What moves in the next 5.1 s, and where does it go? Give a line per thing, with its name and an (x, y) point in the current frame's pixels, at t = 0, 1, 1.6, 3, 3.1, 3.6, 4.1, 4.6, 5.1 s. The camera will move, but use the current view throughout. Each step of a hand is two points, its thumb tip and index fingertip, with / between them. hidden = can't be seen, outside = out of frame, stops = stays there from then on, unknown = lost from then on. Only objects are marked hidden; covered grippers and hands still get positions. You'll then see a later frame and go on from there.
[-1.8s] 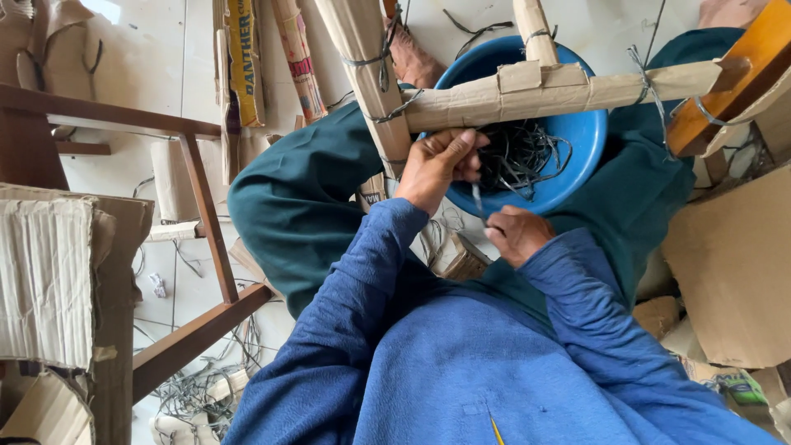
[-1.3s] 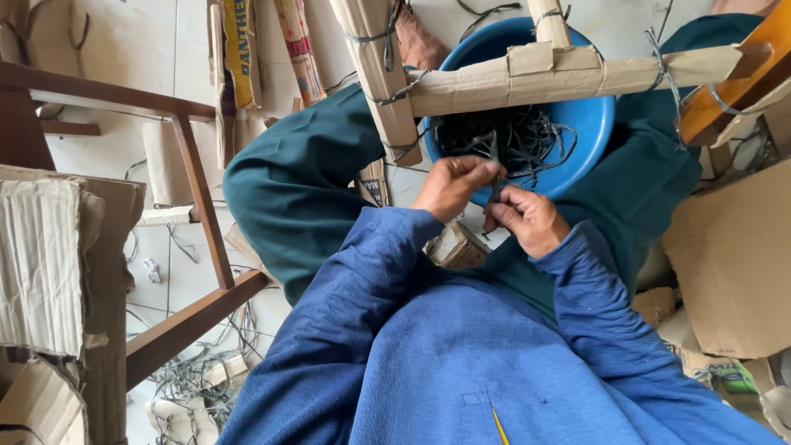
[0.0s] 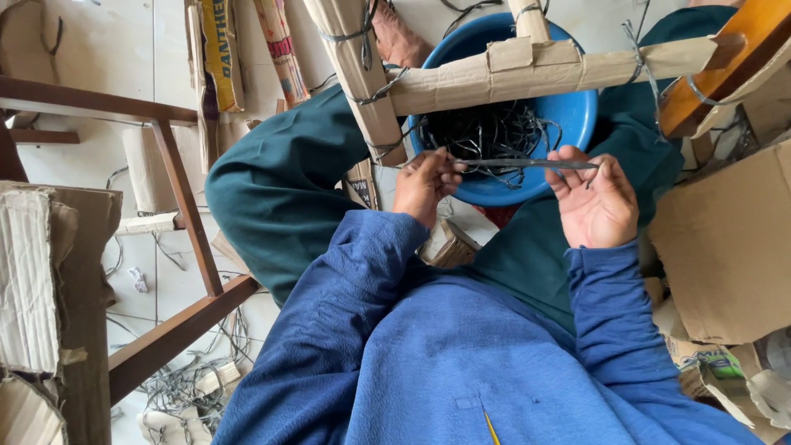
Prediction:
dark grey plastic string: (517, 163) (480, 147) hidden hidden (543, 92) (525, 147) (516, 152) (448, 162) (425, 173)
left hand: (443, 150)/(450, 158) (454, 141)/(450, 138) (451, 51)/(432, 30) (520, 48)/(520, 52) (543, 91)/(522, 117) (508, 151)/(511, 151) (506, 152)/(505, 155) (411, 129)/(422, 130) (339, 169)/(309, 163)
right hand: (606, 165)/(589, 178) (509, 144)/(514, 132) (456, 75)/(450, 65) (528, 140)/(520, 130) (581, 137)/(593, 92) (551, 119)/(550, 136) (569, 138)/(561, 142) (494, 174)/(485, 193) (509, 169)/(501, 183)

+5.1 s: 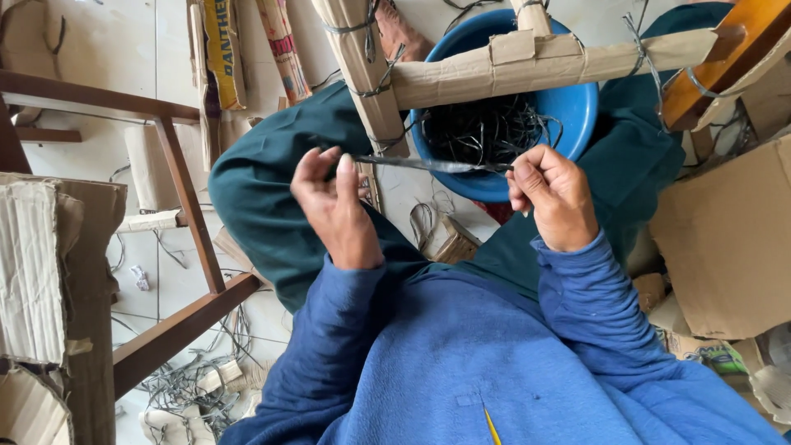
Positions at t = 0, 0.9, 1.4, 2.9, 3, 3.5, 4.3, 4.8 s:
dark grey plastic string: (433, 164) (466, 171) (470, 166) (476, 176) stops
left hand: (347, 160)/(317, 154) (460, 172)/(463, 167) (464, 165)/(469, 167) (469, 167)/(474, 173) (477, 164)/(485, 168) (469, 165)/(470, 162) (473, 175)/(474, 169) (475, 175)/(479, 175)
right hand: (517, 161)/(509, 176) (474, 176)/(473, 181) (474, 168)/(473, 174) (478, 165)/(471, 160) (489, 163)/(473, 157) (481, 162)/(467, 155) (483, 161)/(476, 156) (483, 162)/(482, 153)

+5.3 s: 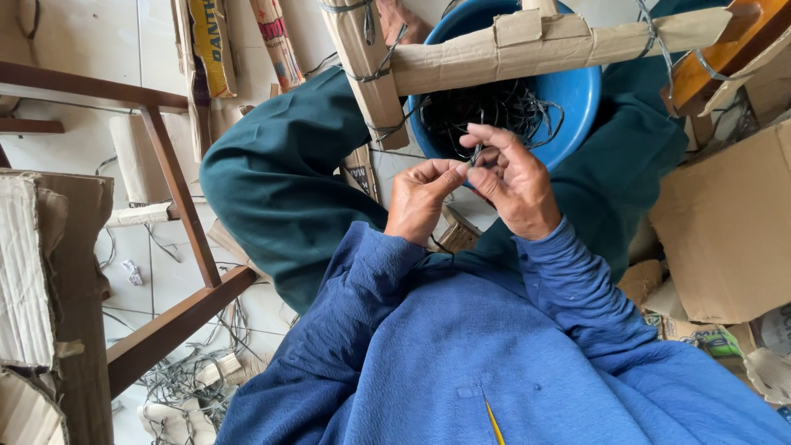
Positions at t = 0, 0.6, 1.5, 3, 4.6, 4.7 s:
dark grey plastic string: (471, 162) (478, 171) (475, 160) (476, 179) hidden hidden
left hand: (475, 163)/(471, 167) (480, 169)/(482, 173) (473, 160)/(473, 163) (464, 173)/(472, 182) (459, 9)/outside (462, 5)/outside
right hand: (465, 169)/(470, 129) (481, 153)/(478, 158) (482, 155)/(482, 150) (481, 150)/(480, 158) (459, 79)/(452, 55) (451, 68)/(457, 63)

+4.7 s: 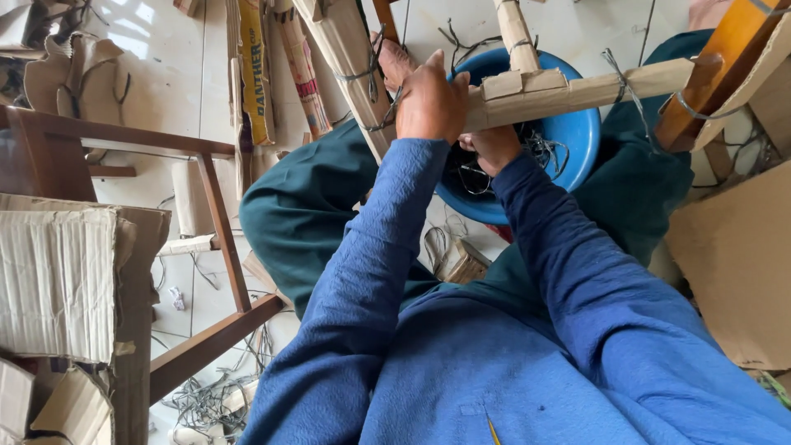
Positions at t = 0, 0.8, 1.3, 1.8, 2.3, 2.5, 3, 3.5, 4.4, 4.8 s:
dark grey plastic string: hidden (473, 140) (480, 127) (482, 112) (477, 110) (469, 108) (465, 116) (470, 119) (475, 118) (474, 113)
left hand: (462, 76)/(439, 52) (479, 117)/(469, 99) (477, 143)/(484, 136) (479, 130)/(480, 132) (470, 129)/(469, 94) (463, 126)/(464, 96) (465, 131)/(460, 118) (463, 116)/(458, 125) (528, 160)/(510, 164) (495, 141)/(492, 136)
right hand: (461, 123)/(467, 119) (479, 145)/(482, 146) (474, 125)/(483, 126) (483, 126)/(484, 115) (478, 138)/(481, 122) (474, 131)/(468, 117) (482, 136)/(476, 136) (480, 139)/(486, 147) (463, 151)/(469, 162) (485, 160)/(482, 163)

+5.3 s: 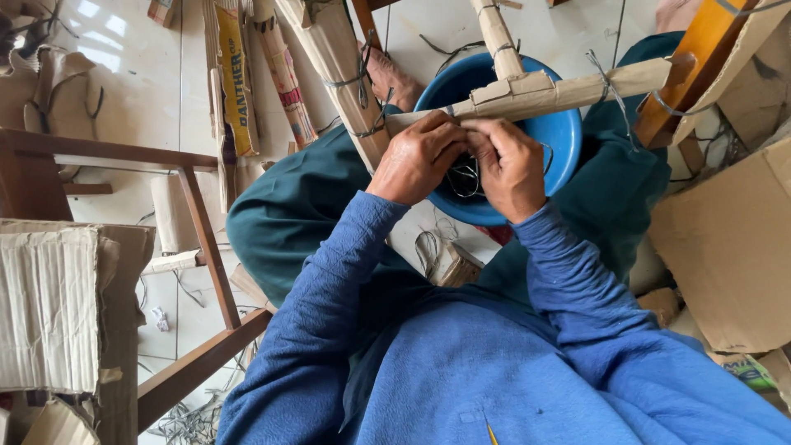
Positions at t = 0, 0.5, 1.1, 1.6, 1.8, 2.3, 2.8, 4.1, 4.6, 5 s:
left hand: (466, 143)/(468, 140) (457, 146)/(457, 144) (451, 142)/(450, 147) (448, 145)/(450, 141) (443, 146)/(447, 141) (445, 134)/(450, 143) (439, 136)/(444, 141) (444, 138)/(443, 143) (442, 137)/(444, 138) (444, 138)/(445, 134)
right hand: (469, 127)/(463, 118) (474, 134)/(471, 143) (473, 148)/(460, 140) (468, 153)/(445, 142) (472, 163)/(450, 151) (449, 159)/(447, 154) (457, 142)/(455, 146) (447, 137)/(443, 134) (448, 133)/(446, 137) (448, 131)/(442, 135)

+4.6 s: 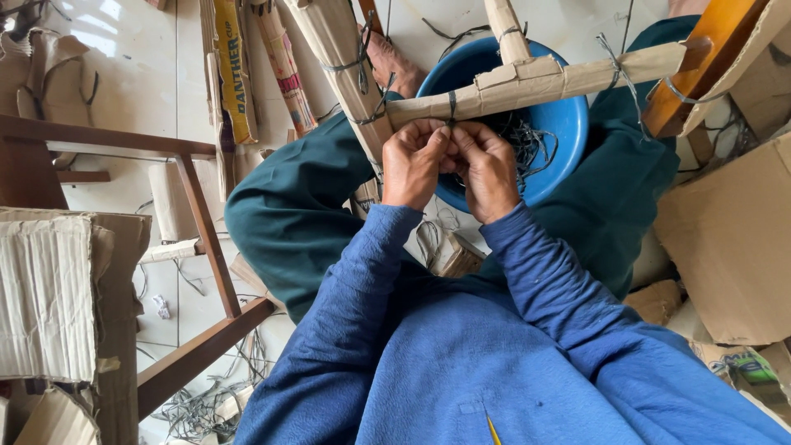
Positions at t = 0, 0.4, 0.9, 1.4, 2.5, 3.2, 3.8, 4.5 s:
right hand: (453, 126)/(450, 130) (452, 124)/(447, 128) (451, 126)/(449, 128) (453, 128)/(448, 127) (454, 129)/(452, 127) (463, 124)/(461, 122) (467, 119)/(466, 113) (463, 114)/(459, 105)

